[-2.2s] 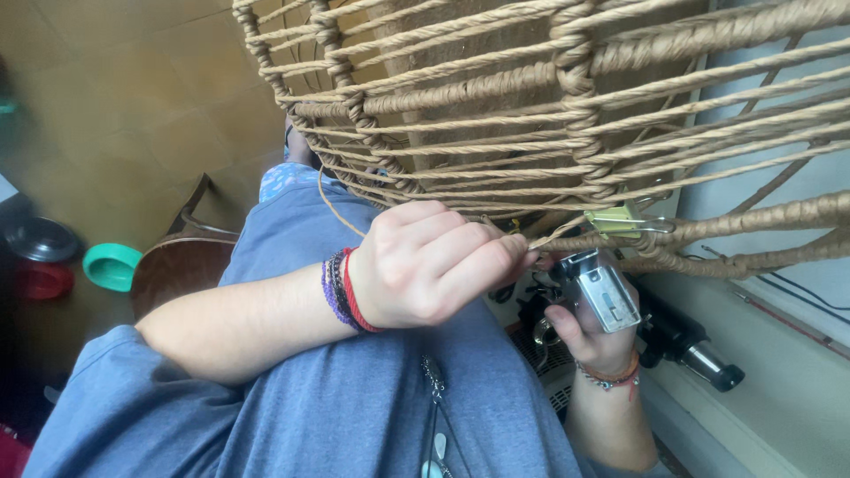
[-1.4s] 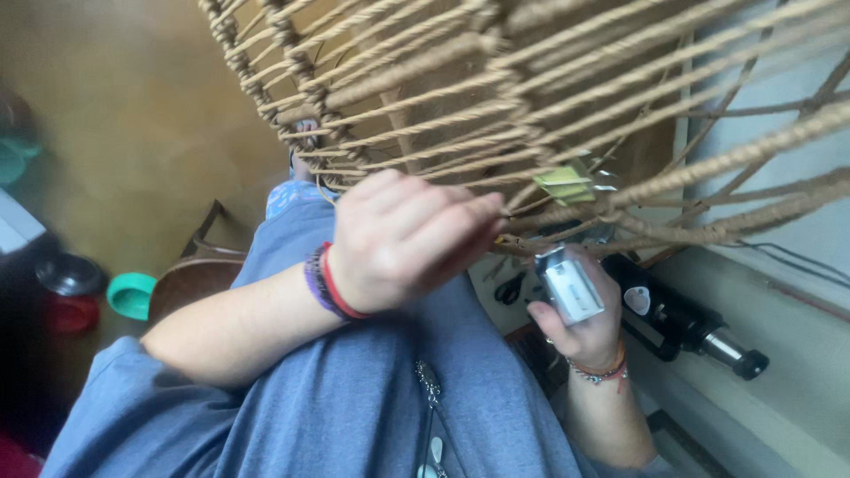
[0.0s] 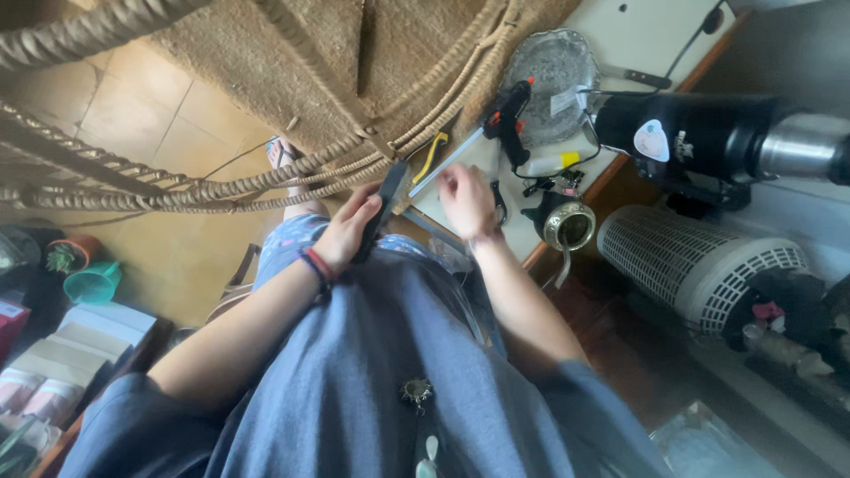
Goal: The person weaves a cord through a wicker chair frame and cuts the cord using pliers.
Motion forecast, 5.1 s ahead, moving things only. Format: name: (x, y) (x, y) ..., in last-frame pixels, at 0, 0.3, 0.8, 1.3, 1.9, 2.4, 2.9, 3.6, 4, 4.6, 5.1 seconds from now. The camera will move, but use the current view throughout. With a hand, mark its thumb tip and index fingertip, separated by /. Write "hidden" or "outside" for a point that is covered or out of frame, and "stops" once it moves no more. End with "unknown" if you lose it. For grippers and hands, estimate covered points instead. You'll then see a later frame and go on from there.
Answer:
black and silver stapler: (381, 210) (324, 130) (326, 76) (326, 76) (326, 76) hidden hidden hidden hidden hidden hidden
yellow and black pliers: (429, 157) (437, 135) (435, 257) (263, 289) (150, 210) (142, 243) (190, 252) (95, 253) (12, 263) (152, 237) (110, 237)
left hand: (382, 199)/(386, 187) (328, 143)/(305, 116) (370, 267)/(385, 261) outside outside outside outside outside outside outside outside
right hand: (437, 178)/(443, 176) (429, 148)/(442, 153) (424, 270)/(429, 239) (277, 319)/(248, 285) (207, 251)/(164, 205) (169, 255)/(182, 221) (215, 263)/(227, 231) (175, 285)/(132, 285) (101, 301)/(74, 321) (217, 274)/(201, 213) (191, 247)/(152, 201)

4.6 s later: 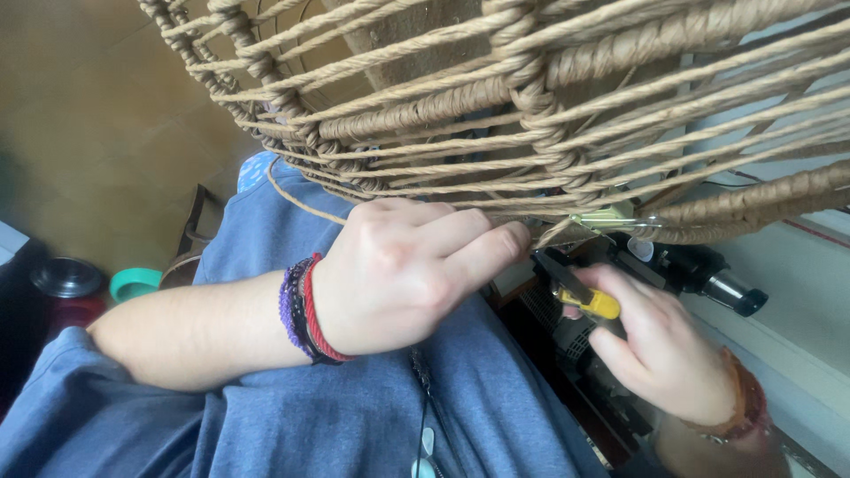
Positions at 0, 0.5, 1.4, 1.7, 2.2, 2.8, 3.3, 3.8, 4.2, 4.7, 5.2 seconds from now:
yellow and black pliers: (586, 296) (594, 298) (599, 289) (611, 285) (608, 282) (581, 278) (587, 275) (577, 304) (574, 303) (580, 296) (584, 290)
left hand: (493, 241)/(516, 230) (518, 263)/(515, 244) (521, 267)/(510, 255) (493, 240)/(510, 249) (504, 242)/(500, 246) (522, 272)/(522, 262) (522, 269)/(519, 266) (522, 269)/(524, 266) (516, 265)/(520, 250) (514, 261)/(521, 236) (514, 264)/(523, 246)
right hand: (599, 323)/(576, 276) (609, 309)/(606, 280) (617, 320)/(592, 276) (640, 317)/(607, 276) (633, 312)/(612, 274) (588, 296)/(590, 250) (599, 265)/(602, 248) (599, 298)/(606, 283) (603, 297)/(602, 283) (603, 327)/(607, 277) (602, 323)/(583, 267)

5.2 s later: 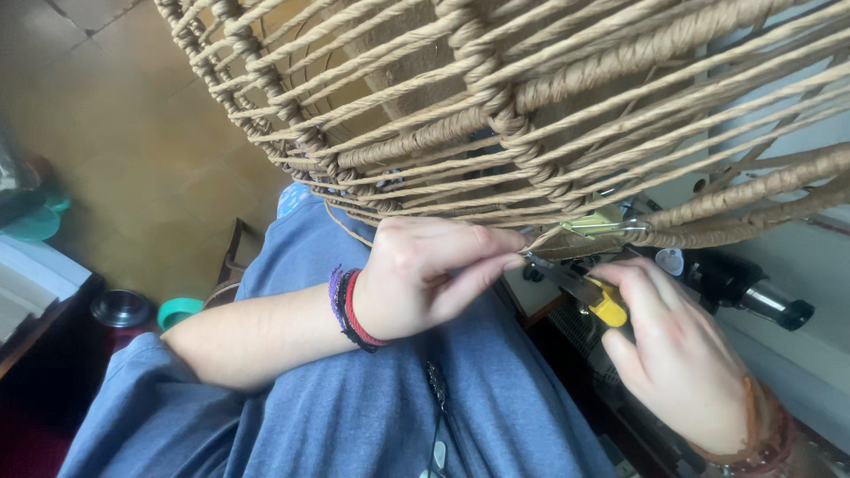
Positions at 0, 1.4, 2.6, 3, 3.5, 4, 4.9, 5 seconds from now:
yellow and black pliers: (598, 299) (574, 285) (565, 303) (575, 304) (577, 308) (588, 311) (601, 310) (602, 309)
left hand: (515, 268)/(524, 252) (512, 266)/(507, 265) (513, 268)/(522, 261) (514, 272)/(517, 261) (515, 272)/(517, 258) (514, 275)/(523, 251) (488, 239)/(522, 242) (485, 242)/(521, 239)
right hand: (619, 331)/(595, 276) (574, 301)/(562, 258) (569, 337)/(544, 334) (582, 318)/(557, 313) (578, 325)/(560, 303) (604, 334)/(591, 354) (638, 343)/(604, 355) (629, 339)/(601, 354)

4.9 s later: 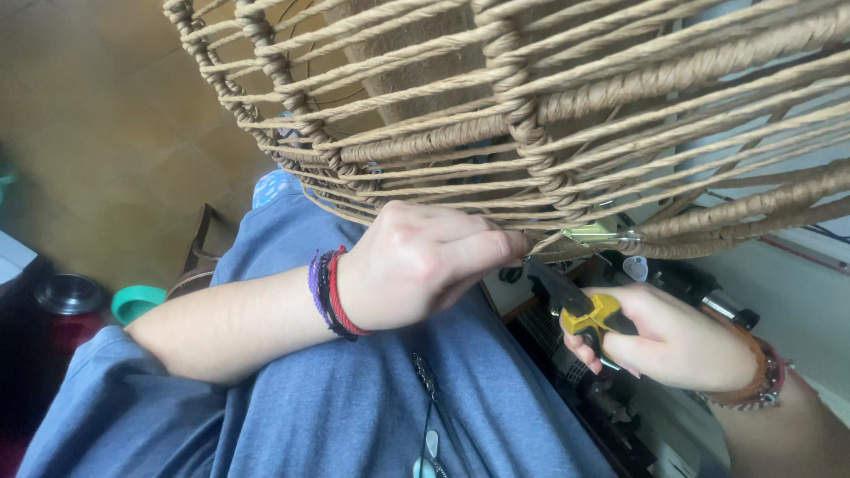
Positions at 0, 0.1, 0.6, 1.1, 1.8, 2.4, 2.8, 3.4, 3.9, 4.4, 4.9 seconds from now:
yellow and black pliers: (584, 315) (585, 314) (578, 298) (582, 285) (569, 280) (566, 283) (583, 281) (539, 286) (533, 290) stops
left hand: (492, 244)/(524, 249) (488, 247)/(522, 246) (517, 264)/(516, 249) (520, 269)/(513, 258) (521, 274)/(514, 260) (519, 271)/(516, 252) (519, 273)/(514, 257) (513, 268)/(505, 263) (514, 268)/(503, 269) (514, 264)/(507, 260) (514, 264)/(511, 260)
right hand: (616, 347)/(586, 357) (609, 342)/(583, 356) (592, 321)/(572, 332) (586, 311)/(566, 268) (577, 303)/(553, 275) (584, 306)/(555, 312) (594, 303)/(562, 288) (533, 301)/(524, 261) (520, 295)/(514, 260) (524, 307)/(508, 260) (529, 294)/(519, 264)

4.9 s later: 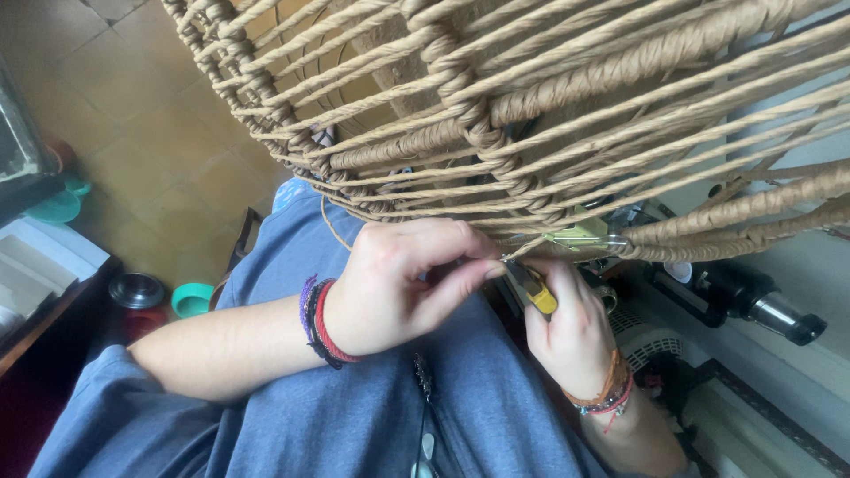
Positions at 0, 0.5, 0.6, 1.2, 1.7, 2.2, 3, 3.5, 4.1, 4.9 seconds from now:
yellow and black pliers: (538, 293) (544, 297) (542, 298) (512, 305) hidden hidden hidden hidden hidden (524, 300)
left hand: (497, 271)/(497, 266) (492, 278)/(497, 270) (495, 277)/(496, 271) (499, 282)/(476, 290) (489, 287)/(489, 282) (490, 292)/(491, 278) (493, 293)/(494, 270) (479, 271)/(494, 264) (475, 283)/(481, 292) (487, 276)/(494, 272)
right hand: (539, 298)/(528, 267) (528, 295)/(532, 261) (525, 295)/(532, 263) (475, 306)/(480, 275) (468, 295)/(467, 280) (473, 294)/(472, 292) (488, 278)/(494, 281) (463, 290)/(453, 275) (494, 270)/(476, 289) (504, 299)/(504, 292)

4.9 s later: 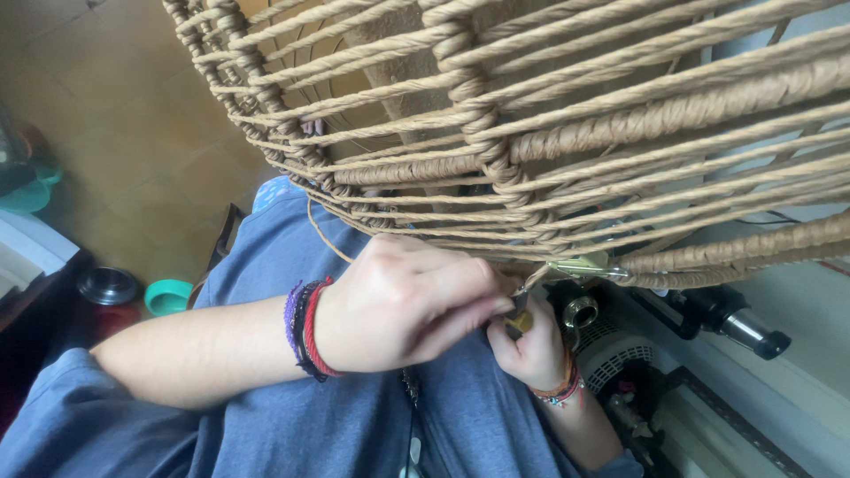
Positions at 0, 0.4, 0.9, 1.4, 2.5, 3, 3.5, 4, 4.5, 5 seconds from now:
yellow and black pliers: (518, 316) hidden hidden hidden (560, 330) (565, 327) (576, 329) (585, 322) (584, 326) (581, 335)
tan twisted paper cord: (521, 288) (519, 290) (519, 291) (515, 317) (506, 287) (510, 288) stops
left hand: (499, 307)/(503, 300) (505, 310)/(483, 309) (505, 318)/(479, 318) (513, 315)/(555, 332) (500, 295)/(513, 289) (502, 295)/(509, 292) (498, 290)/(502, 288) (496, 287)/(510, 288) (500, 293)/(509, 290) (501, 294)/(512, 293)
right hand: (498, 315)/(498, 307) (485, 312)/(489, 292) (489, 271)/(488, 260) (488, 305)/(482, 292) (556, 344)/(533, 309) (561, 349)/(550, 299) (594, 371)/(581, 310) (609, 350)/(582, 304) (589, 349)/(571, 320) (595, 360)/(572, 370)

